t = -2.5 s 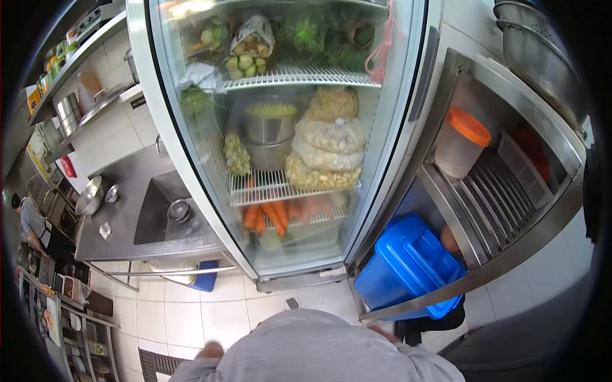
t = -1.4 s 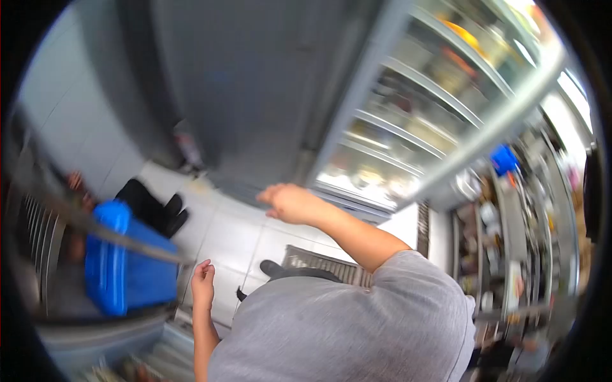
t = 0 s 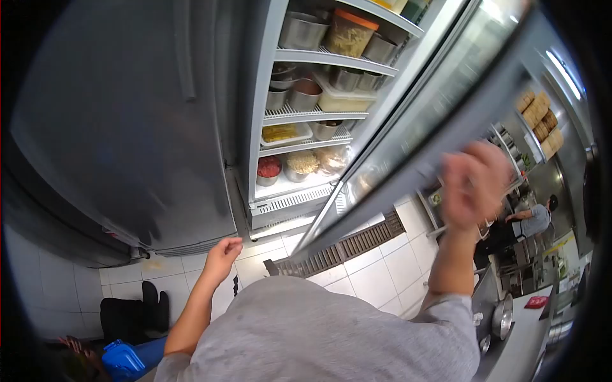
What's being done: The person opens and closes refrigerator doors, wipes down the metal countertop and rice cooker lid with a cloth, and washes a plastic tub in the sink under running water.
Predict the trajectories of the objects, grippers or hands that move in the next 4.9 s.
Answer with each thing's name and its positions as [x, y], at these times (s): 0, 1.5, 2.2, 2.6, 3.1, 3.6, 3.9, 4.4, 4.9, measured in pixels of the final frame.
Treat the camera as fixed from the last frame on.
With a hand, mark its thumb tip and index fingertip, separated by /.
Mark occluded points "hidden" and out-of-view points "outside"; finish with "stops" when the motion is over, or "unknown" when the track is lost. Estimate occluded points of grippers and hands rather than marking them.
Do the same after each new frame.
glass refrigerator door: [421, 134] [458, 84] [475, 94] [460, 120] [451, 170] [444, 189] [446, 180] [442, 192] [438, 192]
left hand: [239, 245]/[239, 240] [183, 7]/[149, 16] [187, 18]/[164, 11] [207, 39]/[188, 18] [152, 254]/[172, 264] [137, 282]/[160, 284] [127, 285]/[148, 287] [175, 241]/[193, 249] [197, 247]/[212, 250]
right hand: [446, 153]/[455, 153] [543, 177]/[539, 182] [543, 184]/[540, 190] [533, 202]/[536, 201] [541, 196]/[540, 208] [540, 197]/[537, 202] [540, 196]/[538, 205] [537, 197]/[536, 203] [534, 198]/[537, 205]

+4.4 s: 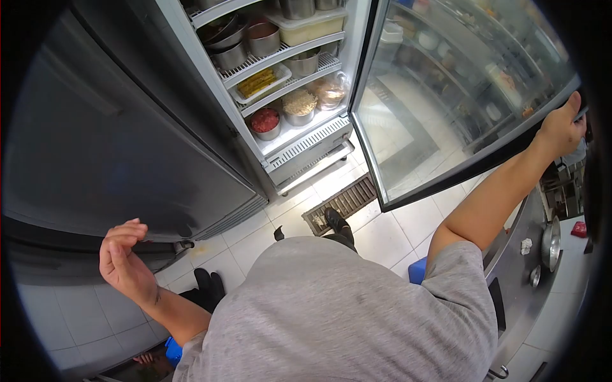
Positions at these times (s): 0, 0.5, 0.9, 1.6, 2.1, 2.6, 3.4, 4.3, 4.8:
glass refrigerator door: [454, 95] [448, 96] [409, 85] [317, 9] [317, 9] [317, 9] hidden hidden hidden
left hand: [111, 238]/[132, 239] [119, 239]/[138, 237] outside [312, 140]/[295, 136] [339, 189]/[336, 193] [394, 87]/[388, 87] [347, 59]/[343, 63] [288, 18]/[281, 21] [230, 9]/[220, 11]

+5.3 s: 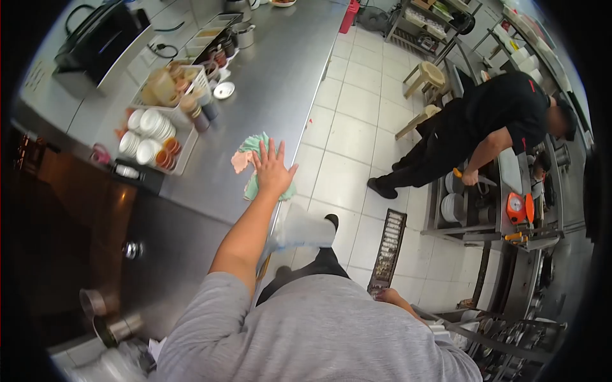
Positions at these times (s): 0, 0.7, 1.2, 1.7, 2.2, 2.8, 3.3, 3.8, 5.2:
green and pink cloth: [258, 164] [273, 95] [329, 21] [335, 3] outside outside outside outside outside
left hand: [295, 166]/[283, 141] [286, 86]/[275, 76] [340, 20]/[335, 13] [341, 1]/outside outside outside outside outside outside
right hand: [375, 299]/[373, 297] [402, 135]/[400, 137] [398, 87]/[398, 89] [414, 70]/[414, 72] [405, 32]/[405, 34] [407, 30]/[408, 32] outside outside outside

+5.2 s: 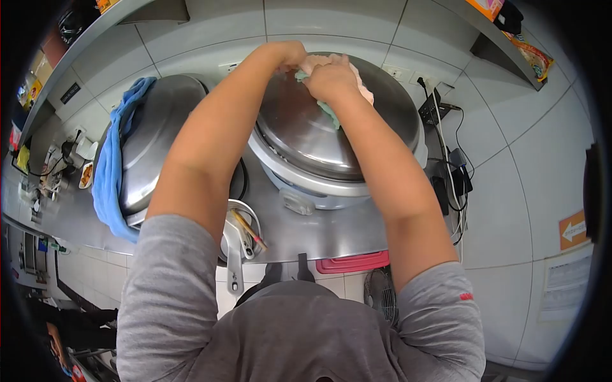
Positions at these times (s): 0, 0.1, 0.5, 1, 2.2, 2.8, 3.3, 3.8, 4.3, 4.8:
green and pink cloth: [339, 84] [338, 87] [320, 86] [376, 156] [404, 125] [397, 130] [423, 154] [468, 206] [357, 218] [292, 242]
steel rice cooker lid with white handle: [330, 115] [333, 116] [332, 119] [339, 116] [310, 65] [320, 61] [312, 67] [338, 110] [331, 112] [332, 125]
left hand: [303, 53]/[298, 58] [311, 50]/[299, 63] [291, 32]/[283, 46] [333, 71]/[352, 60] [307, 15]/[307, 13] [309, 12]/[305, 12] [304, 19]/[300, 18] [352, 72]/[349, 70] [374, 98]/[371, 83] [185, 380]/[166, 378]
right hand: [319, 78]/[319, 70] [305, 89]/[311, 77] [292, 69]/[295, 64] [391, 149]/[386, 133] [418, 110]/[410, 89] [406, 120]/[394, 102] [436, 138]/[425, 115] [485, 198]/[487, 182] [354, 230]/[355, 207] [296, 248]/[295, 236]

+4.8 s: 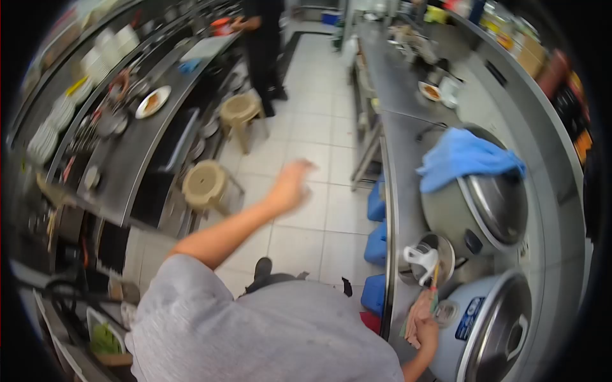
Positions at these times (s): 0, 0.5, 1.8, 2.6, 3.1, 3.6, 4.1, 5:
green and pink cloth: [421, 313] [369, 293] hidden hidden hidden hidden hidden hidden
gray plastic tub: [177, 143] [177, 143] [183, 139] [302, 74] [317, 50] [322, 36] [313, 10] outside
left hand: [303, 191]/[311, 170] [200, 184]/[200, 182] [179, 166]/[182, 166] [275, 91]/[277, 94] [316, 42]/[313, 44] [325, 25]/[324, 27] [327, 3]/[325, 5] outside
right hand: [416, 317]/[421, 314] [281, 227]/[289, 220] [300, 147]/[305, 150] [321, 64]/[326, 74] [332, 50]/[332, 55] [339, 36]/[338, 42] [329, 13]/[327, 17] outside

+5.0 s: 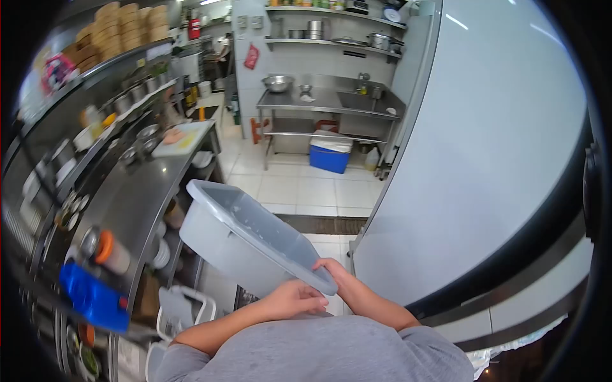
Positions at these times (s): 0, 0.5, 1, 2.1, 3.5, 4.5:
gray plastic tub: [251, 239] [326, 118] [326, 98] [333, 94] [346, 95] [343, 92]
left hand: [322, 294]/[324, 288] [332, 128]/[335, 127] [293, 92]/[293, 95] [313, 91]/[309, 88] [321, 84]/[321, 81] [323, 83]/[324, 81]
right hand: [314, 263]/[305, 263] [345, 140]/[341, 141] [345, 107]/[345, 108] [359, 97]/[361, 94] [345, 97]/[342, 96] [347, 92]/[349, 92]

